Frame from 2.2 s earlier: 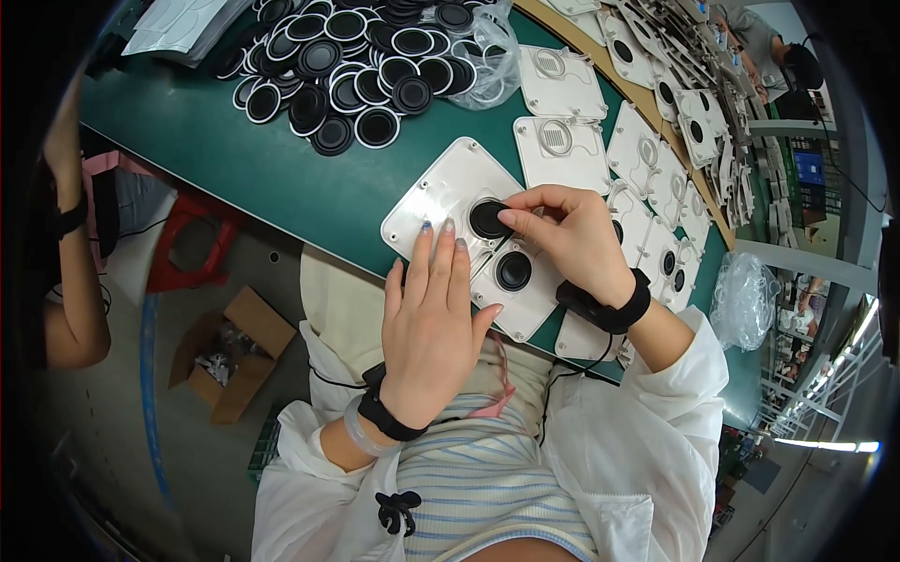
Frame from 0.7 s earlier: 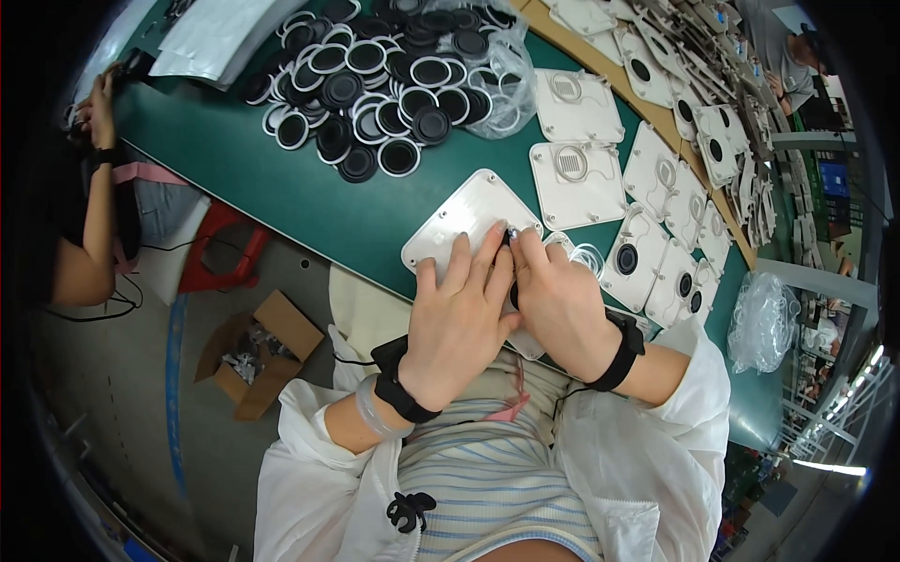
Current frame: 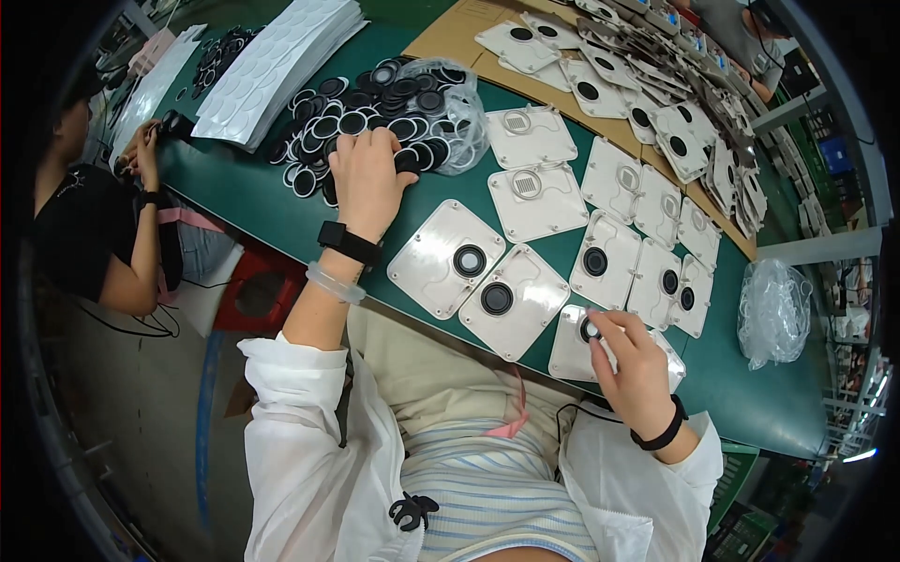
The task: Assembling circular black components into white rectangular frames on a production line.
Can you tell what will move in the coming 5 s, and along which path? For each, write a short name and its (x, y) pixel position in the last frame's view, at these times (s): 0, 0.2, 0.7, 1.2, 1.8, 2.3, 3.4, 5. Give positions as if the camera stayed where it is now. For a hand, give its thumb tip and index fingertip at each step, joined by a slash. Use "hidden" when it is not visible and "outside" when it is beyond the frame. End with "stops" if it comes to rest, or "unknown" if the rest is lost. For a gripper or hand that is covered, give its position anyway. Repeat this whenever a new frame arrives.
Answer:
small stack of black discs: hidden hidden (340, 148) (343, 176) (343, 188) (591, 370) (581, 384) (570, 367)
black round disc: hidden hidden hidden hidden hidden (621, 357) (605, 374) (615, 348)
left hand: (408, 175)/(393, 150) (410, 172)/(398, 150) (339, 117)/(348, 112) (358, 179)/(343, 151) (374, 178)/(355, 169) (600, 331)/(604, 339) (596, 350)/(609, 342) (599, 368)/(597, 360)
right hand: (600, 347)/(593, 316) (620, 351)/(617, 322) (623, 356)/(623, 331) (611, 363)/(608, 337) (609, 361)/(608, 336) (628, 368)/(636, 346) (625, 366)/(628, 347) (629, 350)/(641, 344)

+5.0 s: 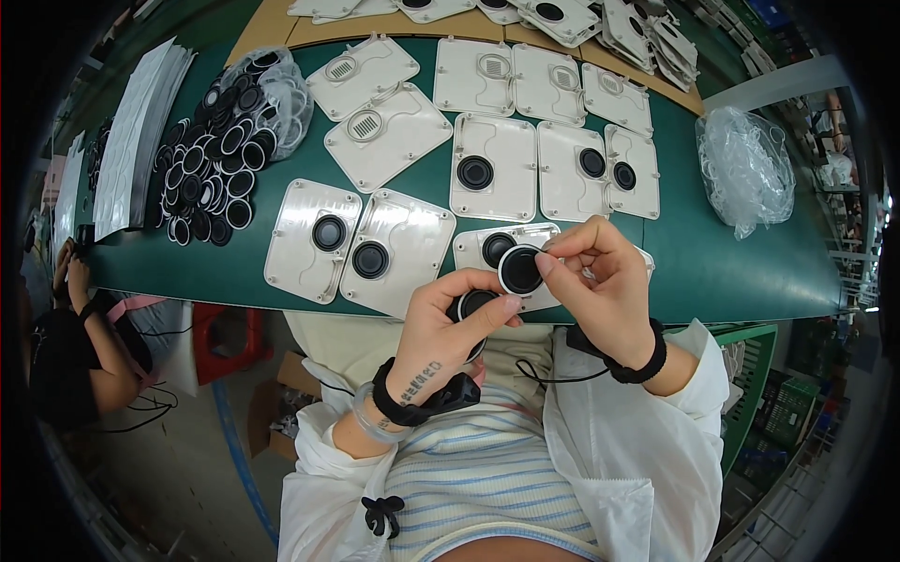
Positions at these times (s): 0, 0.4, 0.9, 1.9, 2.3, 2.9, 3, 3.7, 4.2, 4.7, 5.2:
black round disc: (522, 270) (501, 281) (498, 281) (498, 273) (493, 261) (514, 284) (518, 295) (473, 183) (379, 123) stops
left hand: (509, 300)/(510, 288) (497, 297)/(500, 290) (497, 298)/(500, 294) (496, 297)/(493, 286) (489, 292)/(486, 283) (499, 310)/(498, 302) (501, 312)/(502, 306) (384, 236)/(402, 225) (342, 179)/(346, 160) stops
right hand: (541, 266)/(555, 254) (527, 291)/(519, 272) (524, 294)/(517, 277) (527, 290)/(518, 269) (521, 290)/(524, 274) (536, 281)/(532, 243) (555, 299)/(546, 254) (498, 180)/(501, 161) (386, 112)/(397, 113) stops

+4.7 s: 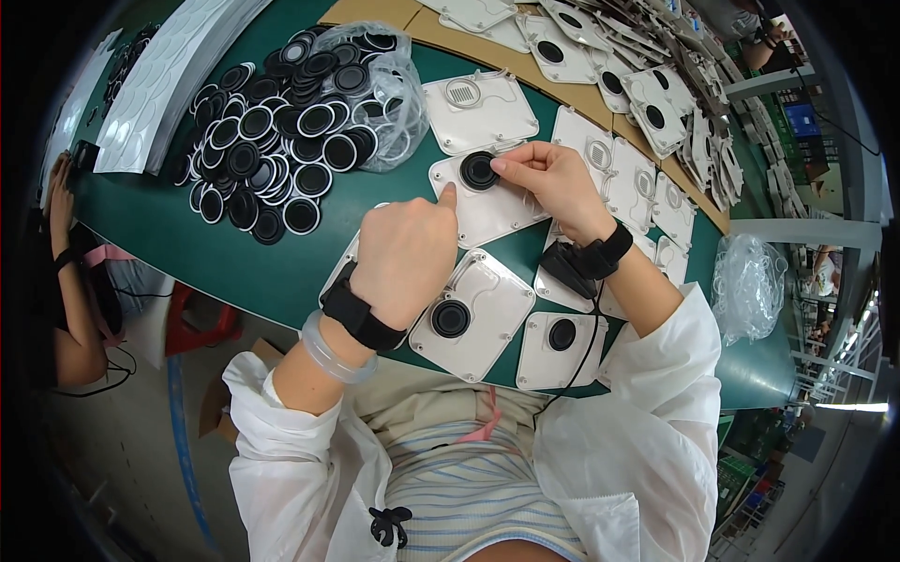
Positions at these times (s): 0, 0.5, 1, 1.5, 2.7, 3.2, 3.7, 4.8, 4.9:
small stack of black discs: hidden hidden hidden hidden (563, 350) (577, 364) (585, 370) (575, 364) (575, 364)
black round disc: hidden hidden hidden hidden (640, 317) (630, 349) (626, 350) (612, 350) (613, 348)
left hand: (438, 218)/(442, 194) (435, 222)/(443, 191) (435, 222)/(449, 193) (436, 200)/(460, 163) (590, 277)/(596, 297) (615, 354)/(609, 346) (618, 366)/(615, 356) (606, 360)/(603, 356) (606, 361)/(602, 357)
right hand: (497, 165)/(499, 166) (494, 167)/(498, 165) (475, 183)/(506, 164) (485, 163)/(514, 159) (654, 331)/(665, 322) (636, 371)/(650, 361) (637, 367)/(643, 356) (625, 369)/(631, 359) (626, 368)/(633, 357)

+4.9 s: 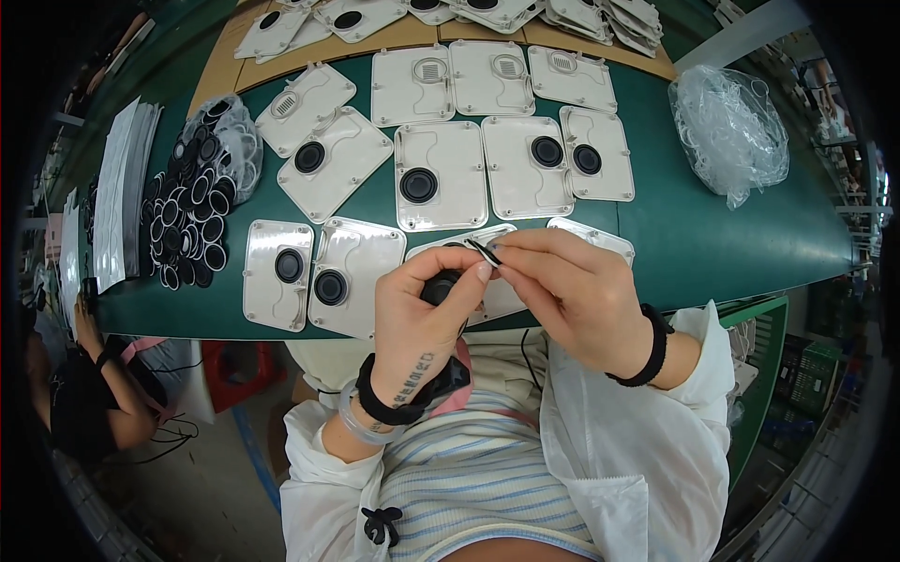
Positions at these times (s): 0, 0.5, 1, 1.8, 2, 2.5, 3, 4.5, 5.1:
small stack of black discs: (442, 288) (445, 293) (439, 297) (445, 295) (439, 295) (323, 271) hidden hidden hidden
black round disc: (484, 253) (489, 240) (497, 244) (499, 260) (510, 265) (480, 193) (303, 86) (300, 106) (295, 106)
left hand: (485, 272)/(485, 269) (482, 278)/(479, 269) (478, 279)/(473, 272) (483, 279)/(483, 279) (477, 282)/(484, 278) (359, 233)/(387, 225) (281, 155)/(285, 133) (289, 173)/(290, 139) (292, 158)/(290, 136)
right hand: (518, 272)/(509, 255) (517, 266)/(517, 249) (528, 245)/(531, 208) (548, 226)/(530, 206) (618, 222)/(592, 188) (514, 199)/(516, 180) (314, 76)/(323, 76) (304, 100)/(319, 96) (316, 103)/(310, 94)

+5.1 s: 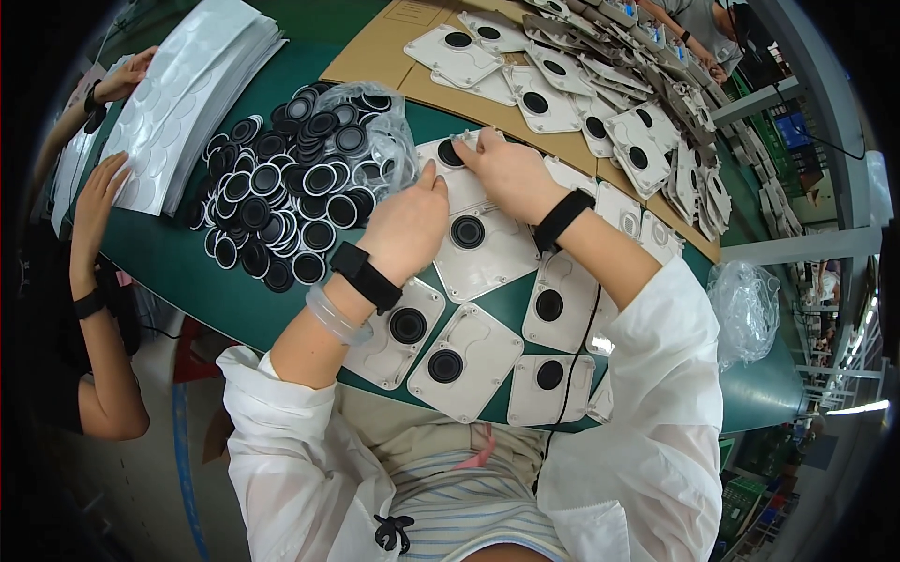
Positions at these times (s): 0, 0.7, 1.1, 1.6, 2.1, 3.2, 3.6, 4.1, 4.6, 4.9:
small stack of black discs: hidden (508, 297) (578, 369) (582, 377) (576, 388) (572, 394) (567, 388) hidden hidden hidden
black round disc: hidden (549, 273) (645, 345) (643, 358) (625, 373) (617, 369) (627, 372) (652, 345) (591, 196) (579, 198)
left hand: (432, 206)/(436, 181) (484, 180)/(554, 239) (622, 363)/(616, 351) (617, 371)/(612, 364) (607, 383)/(606, 374) (601, 381)/(598, 376) (598, 380)/(596, 374) (623, 342)/(625, 341) (531, 225)/(554, 204) (536, 230)/(545, 208)
right hand: (474, 164)/(469, 149) (565, 277)/(574, 257) (651, 340)/(649, 336) (643, 377)/(652, 364) (630, 389)/(634, 376) (619, 371)/(625, 356) (641, 373)/(647, 346) (655, 350)/(666, 345) (597, 193)/(596, 195) (586, 194)/(585, 197)

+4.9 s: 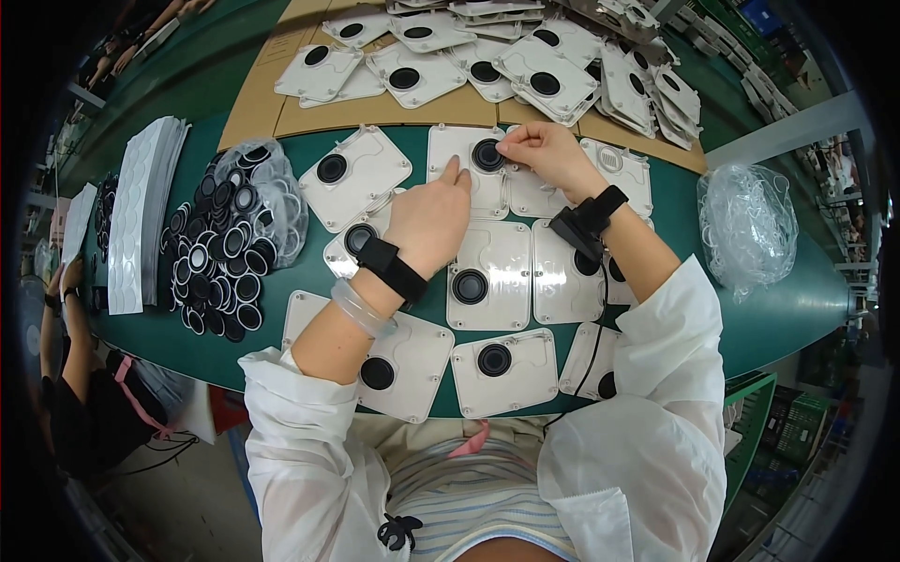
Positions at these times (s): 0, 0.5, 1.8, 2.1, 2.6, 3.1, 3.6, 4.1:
small stack of black discs: hidden hidden hidden hidden (523, 345) (520, 403) (507, 387) (507, 388)
black round disc: hidden hidden hidden hidden (536, 313) (581, 341) (559, 354) (556, 354)
left hand: (448, 207)/(455, 180) (448, 208)/(456, 180) (467, 183)/(470, 163) (470, 143)/(464, 146) (516, 205)/(572, 260) (544, 346)/(562, 352) (554, 371)/(553, 362) (554, 374)/(555, 363)
right hand: (499, 147)/(503, 149) (498, 148)/(504, 150) (494, 148)/(515, 145) (502, 142)/(515, 138) (562, 321)/(557, 313) (608, 359)/(612, 358) (584, 375)/(584, 362) (582, 369)/(584, 359)

